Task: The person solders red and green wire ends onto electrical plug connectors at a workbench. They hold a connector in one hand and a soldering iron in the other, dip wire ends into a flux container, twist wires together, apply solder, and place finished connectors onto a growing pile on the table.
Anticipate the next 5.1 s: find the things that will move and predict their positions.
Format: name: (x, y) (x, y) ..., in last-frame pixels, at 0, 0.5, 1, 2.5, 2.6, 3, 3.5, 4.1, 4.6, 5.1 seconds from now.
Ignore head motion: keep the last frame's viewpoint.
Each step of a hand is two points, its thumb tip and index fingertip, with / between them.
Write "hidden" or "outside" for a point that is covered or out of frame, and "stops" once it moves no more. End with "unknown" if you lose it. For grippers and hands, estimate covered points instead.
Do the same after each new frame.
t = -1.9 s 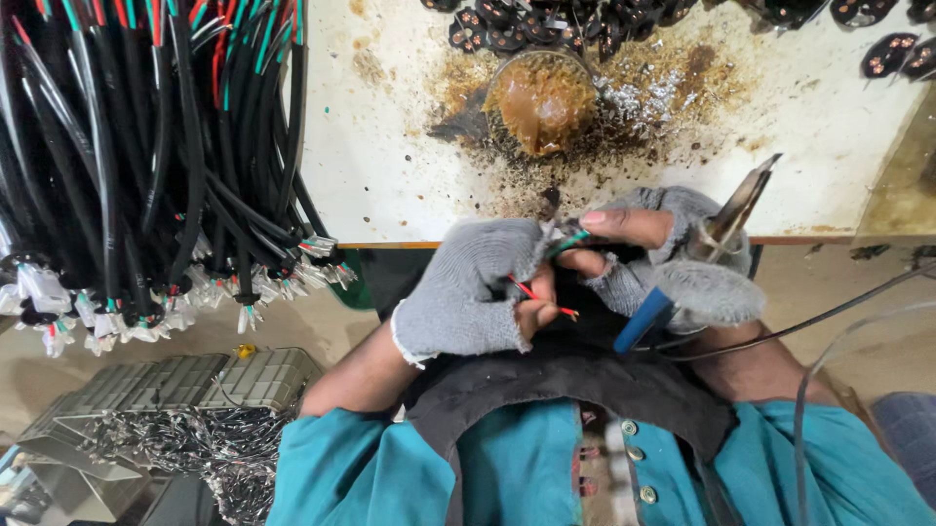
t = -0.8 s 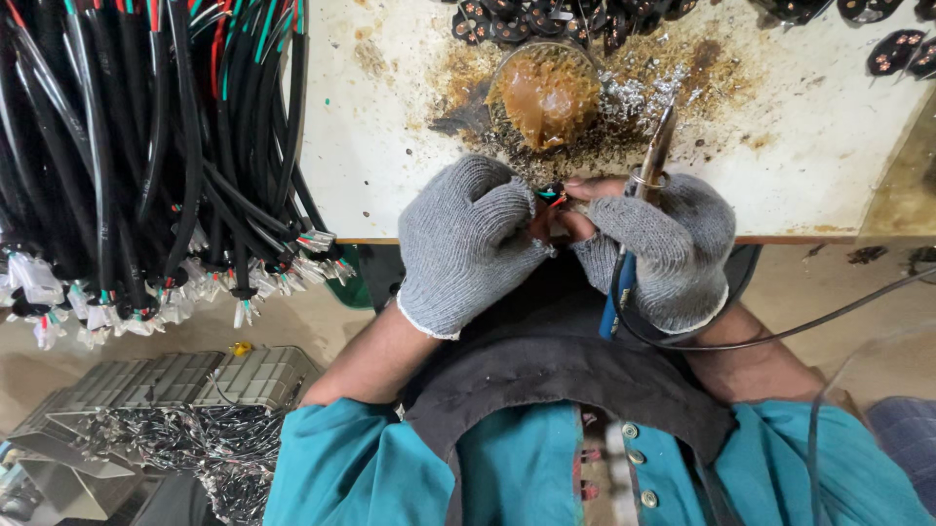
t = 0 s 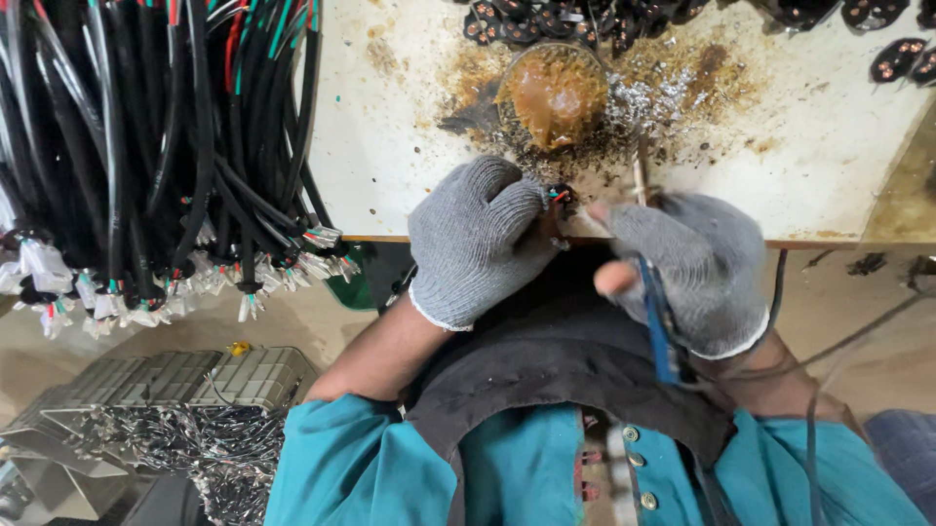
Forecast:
blue-handled soldering iron: (649, 256) (631, 286) (623, 284) (629, 289) (630, 290) (640, 294) (718, 248) (917, 181) (855, 227) (796, 191)
round black plug connector: (897, 60) (897, 60) (897, 60) (897, 60) (897, 60) (897, 60) (897, 60) (832, 88) (694, 160) (692, 159)
left hand: (545, 215)/(533, 209) (554, 230)/(537, 224) (552, 225)/(538, 218) (555, 221)/(542, 216) (556, 221)/(545, 211) (559, 229)/(543, 210) (553, 215)/(536, 215) stops
right hand: (584, 271)/(597, 216) (597, 286)/(601, 260) (598, 286)/(595, 264) (604, 288)/(598, 261) (601, 288)/(599, 261) (602, 291)/(612, 268) (665, 253)/(669, 238) (842, 108)/(873, 107) (723, 168)/(771, 167) (700, 170)/(718, 163)

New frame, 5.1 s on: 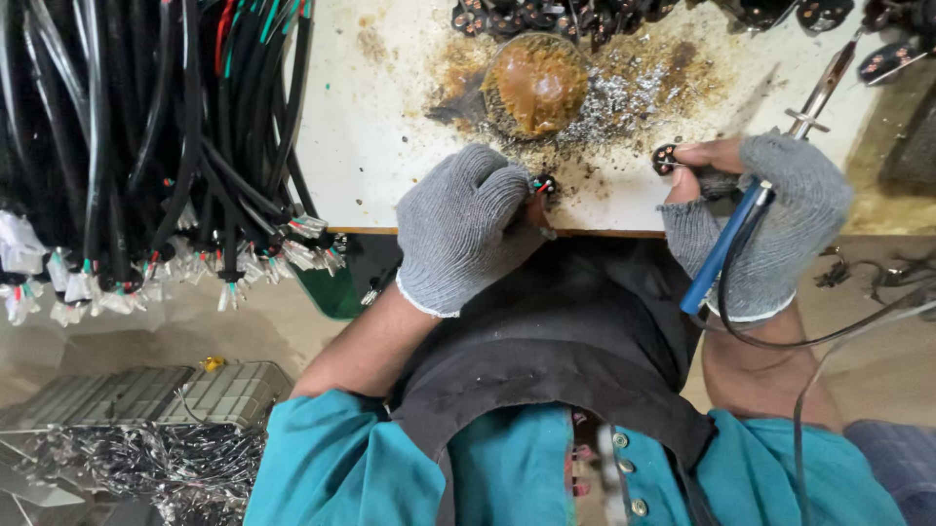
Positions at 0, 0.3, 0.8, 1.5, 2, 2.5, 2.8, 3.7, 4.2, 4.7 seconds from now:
blue-handled soldering iron: (763, 187) (767, 219) (699, 200) (657, 206) (652, 199) (661, 222) (680, 216) (645, 205) (643, 202) (707, 251)
black cable with red and green wires: (535, 190) (537, 190) (541, 191) (541, 192) (543, 192) (559, 203) (488, 211) hidden hidden hidden
round black plug connector: (546, 184) (549, 185) (551, 186) (553, 187) (553, 187) (579, 205) (591, 204) hidden hidden hidden
round black plug connector: (667, 159) (675, 188) (634, 166) (623, 160) (596, 158) (591, 162) (591, 162) (580, 178) (575, 183) (570, 180)
black cable with red and green wires: hidden hidden hidden hidden hidden hidden hidden hidden (168, 86) (540, 252)
left hand: (536, 208)/(517, 200) (540, 202)/(521, 203) (541, 202)/(524, 203) (543, 207)/(528, 202) (539, 201)/(524, 199) (549, 231)/(539, 218) (479, 255)/(464, 217) (383, 168)/(374, 161) (176, 145)/(154, 114) (492, 281)/(484, 262)
right hand: (675, 169)/(691, 162) (665, 185)/(682, 178) (652, 150)/(664, 156) (607, 192)/(610, 185) (619, 202)/(622, 191) (574, 221)/(588, 194) (579, 225)/(610, 188) (581, 193)/(597, 196) (567, 195)/(598, 200) (600, 246)/(614, 224)

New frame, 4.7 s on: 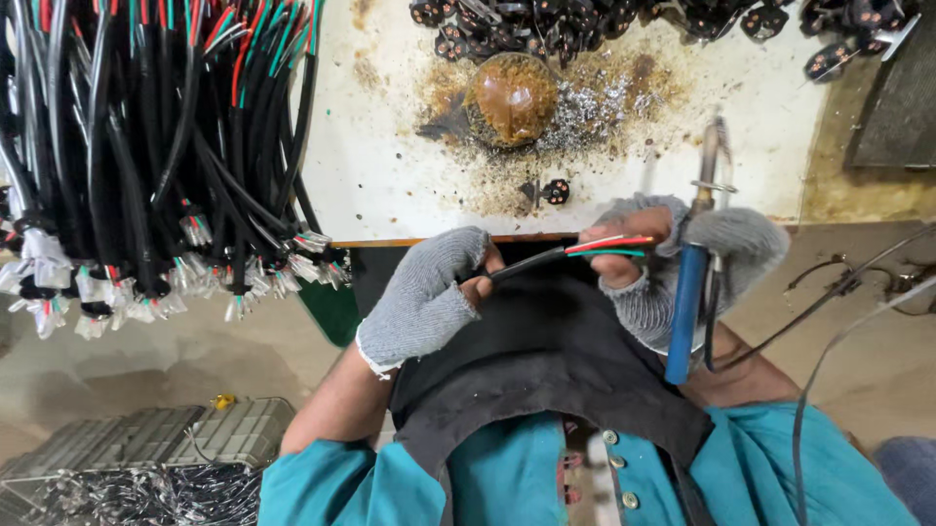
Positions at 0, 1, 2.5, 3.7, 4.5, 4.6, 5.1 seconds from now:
blue-handled soldering iron: (695, 251) (680, 243) (660, 228) (637, 215) (626, 218) (658, 225) (631, 298)
black cable with red and green wires: (534, 262) (554, 275) (523, 247) (437, 147) (504, 233) (513, 227) (527, 221)
left hand: (489, 290)/(481, 274) (534, 294)/(539, 290) (542, 259)/(536, 247) (480, 142)/(451, 141) (514, 253)/(501, 235) (524, 250)/(506, 229) (527, 239)/(511, 226)
right hand: (592, 254)/(604, 231) (573, 265)/(595, 247) (566, 258)/(594, 226) (571, 207)/(595, 217) (583, 212)/(581, 211) (604, 256)/(602, 221) (586, 288)/(593, 263)

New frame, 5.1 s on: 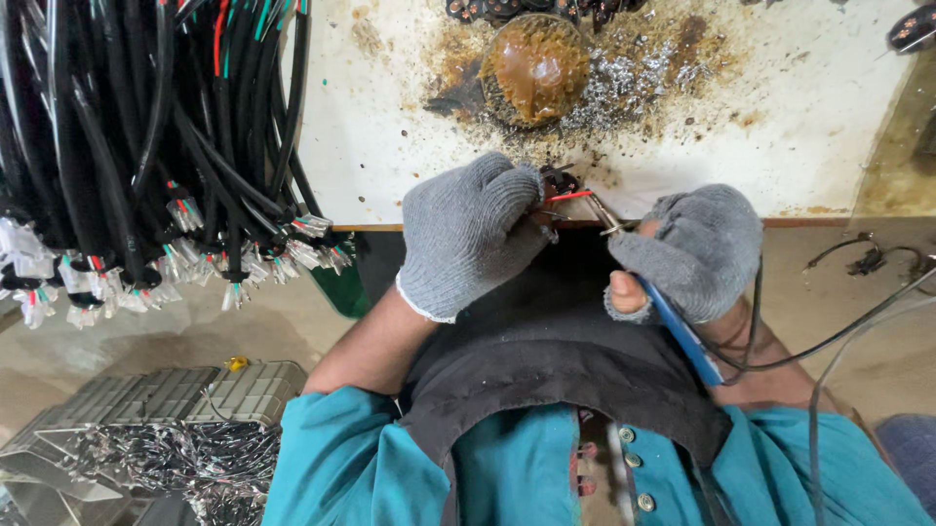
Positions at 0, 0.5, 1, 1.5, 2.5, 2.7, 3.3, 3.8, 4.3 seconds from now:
blue-handled soldering iron: (652, 286) (642, 293) (631, 286) (649, 294) (639, 288) (654, 290) (650, 277) (649, 277) (631, 269)
right hand: (604, 274)/(613, 248) (612, 273)/(605, 257) (601, 280)/(603, 272) (604, 276)/(601, 256) (609, 276)/(597, 254) (606, 273)/(612, 253) (611, 266)/(619, 243) (604, 268)/(620, 246) (593, 257)/(593, 238)

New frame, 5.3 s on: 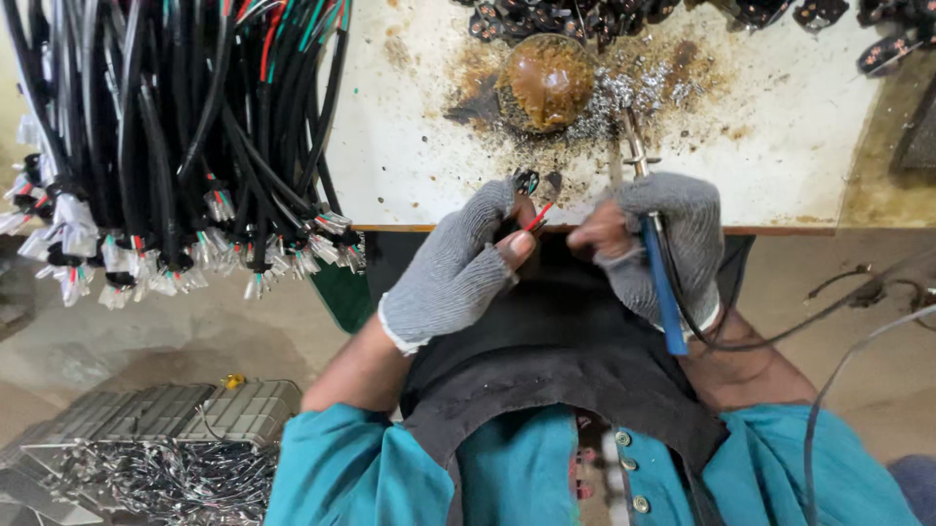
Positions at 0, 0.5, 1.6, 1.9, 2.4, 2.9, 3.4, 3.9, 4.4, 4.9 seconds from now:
blue-handled soldering iron: (652, 234) (667, 227) (678, 232) (682, 229) (677, 231) (682, 245) (720, 208) (708, 214) (683, 240) (619, 240)
round black plug connector: (525, 181) (563, 181) (558, 171) (558, 173) (556, 173) (545, 184) (460, 39) (461, 41) (541, 197) (561, 221)
black cable with red and green wires: (519, 231) (550, 227) (552, 236) (553, 237) (553, 238) (548, 247) (454, 120) (459, 122) (498, 255) (530, 273)
left hand: (533, 234)/(530, 233) (551, 241)/(546, 236) (559, 247)/(553, 239) (562, 255)/(555, 239) (559, 253)/(550, 241) (567, 261)/(549, 254) (501, 123)/(478, 121) (502, 124)/(478, 121) (526, 291)/(505, 274) (549, 286)/(533, 261)
right hand: (579, 221)/(571, 225) (573, 237)/(606, 220) (582, 258)/(602, 223) (583, 250)/(601, 226) (583, 246)/(616, 213) (589, 256)/(601, 243) (623, 187)/(645, 189) (619, 200)/(661, 195) (579, 242)/(603, 211) (586, 225)/(566, 211)

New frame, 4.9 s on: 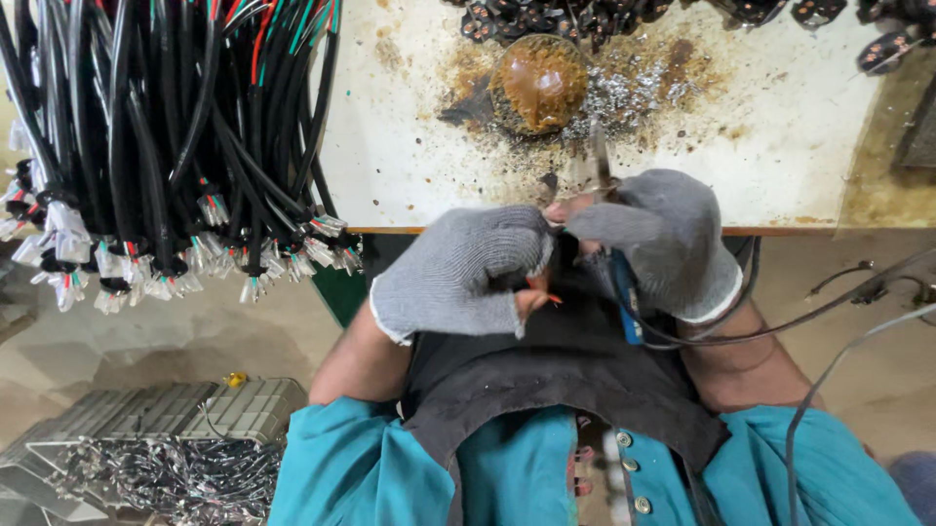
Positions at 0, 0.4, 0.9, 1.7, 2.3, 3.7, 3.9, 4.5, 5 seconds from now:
blue-handled soldering iron: (616, 241) (622, 217) (619, 218) (632, 290) (625, 290) (630, 297) (632, 293) (651, 272) (644, 297)
round black plug connector: (557, 222) (551, 199) (547, 192) (553, 189) stops
black cable with red and green wires: (526, 275) (531, 212) (532, 211) (540, 207) stops
left hand: (545, 288)/(529, 262) (529, 229)/(520, 207) (532, 228)/(520, 206) (540, 220)/(532, 205) (544, 219)/(536, 203) stops
right hand: (583, 226)/(562, 211) (566, 212)/(571, 204) (571, 224)/(570, 214) (585, 287)/(591, 260) (594, 292)/(608, 288) (600, 296)/(593, 278) (593, 285)/(601, 267) (603, 271)/(619, 225) (601, 282)/(600, 264)

